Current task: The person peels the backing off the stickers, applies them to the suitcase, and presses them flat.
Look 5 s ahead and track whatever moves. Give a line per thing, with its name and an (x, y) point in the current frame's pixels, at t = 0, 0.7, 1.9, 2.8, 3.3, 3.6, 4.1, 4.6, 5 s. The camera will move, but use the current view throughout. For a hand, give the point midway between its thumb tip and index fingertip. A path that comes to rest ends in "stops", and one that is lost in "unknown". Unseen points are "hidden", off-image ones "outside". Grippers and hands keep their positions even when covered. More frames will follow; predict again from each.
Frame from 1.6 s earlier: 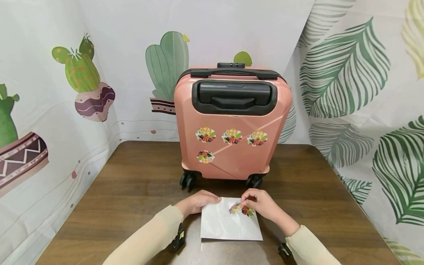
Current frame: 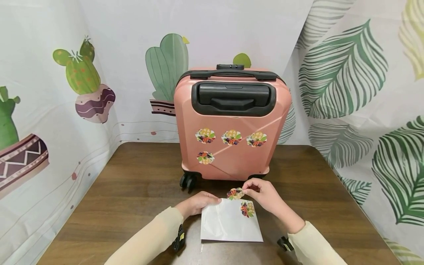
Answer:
oval fruit sticker: (236, 194) (232, 181) (229, 162) (228, 160) stops
right hand: (244, 191) (241, 180) (237, 163) (236, 159) stops

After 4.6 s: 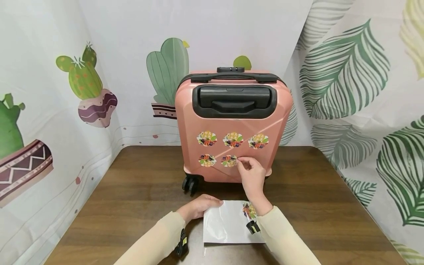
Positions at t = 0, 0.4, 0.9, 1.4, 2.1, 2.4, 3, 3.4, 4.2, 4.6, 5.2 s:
right hand: (238, 160) (238, 160) (239, 160) (239, 161) (239, 164) (240, 168) (244, 181) (246, 187) (253, 198) (252, 202) (251, 203)

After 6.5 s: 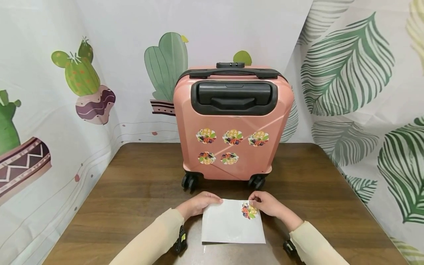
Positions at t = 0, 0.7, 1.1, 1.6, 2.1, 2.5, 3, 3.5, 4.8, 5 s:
white glossy backing sheet: (232, 222) (233, 227) (227, 224) (225, 224) (224, 225) stops
oval fruit sticker: (250, 211) (249, 213) (243, 213) (241, 213) stops
left hand: (225, 205) (225, 209) (234, 204) (237, 203) (235, 205) stops
right hand: (250, 205) (248, 206) (245, 206) (243, 207) (242, 205) (240, 206) stops

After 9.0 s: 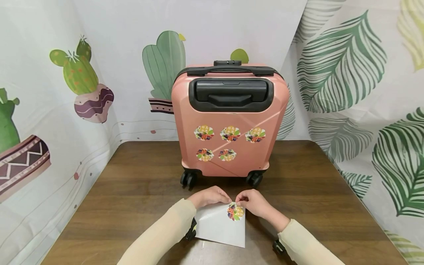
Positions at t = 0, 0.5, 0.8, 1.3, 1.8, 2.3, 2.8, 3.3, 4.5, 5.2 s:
oval fruit sticker: (235, 212) (235, 212) (235, 211) (236, 210) (236, 210) (238, 210) (238, 212) (240, 212) (246, 202) (250, 183)
right hand: (238, 205) (238, 205) (239, 205) (240, 204) (241, 204) (242, 204) (244, 207) (246, 208) (253, 198) (259, 179)

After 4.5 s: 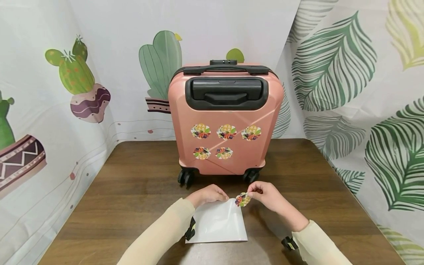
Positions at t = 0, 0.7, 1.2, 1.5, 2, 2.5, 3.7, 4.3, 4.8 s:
oval fruit sticker: (242, 199) (246, 180) (247, 169) (247, 166) (249, 160) (248, 156) (247, 153) stops
right hand: (250, 195) (256, 177) (257, 166) (257, 163) (258, 157) (257, 155) (256, 151) stops

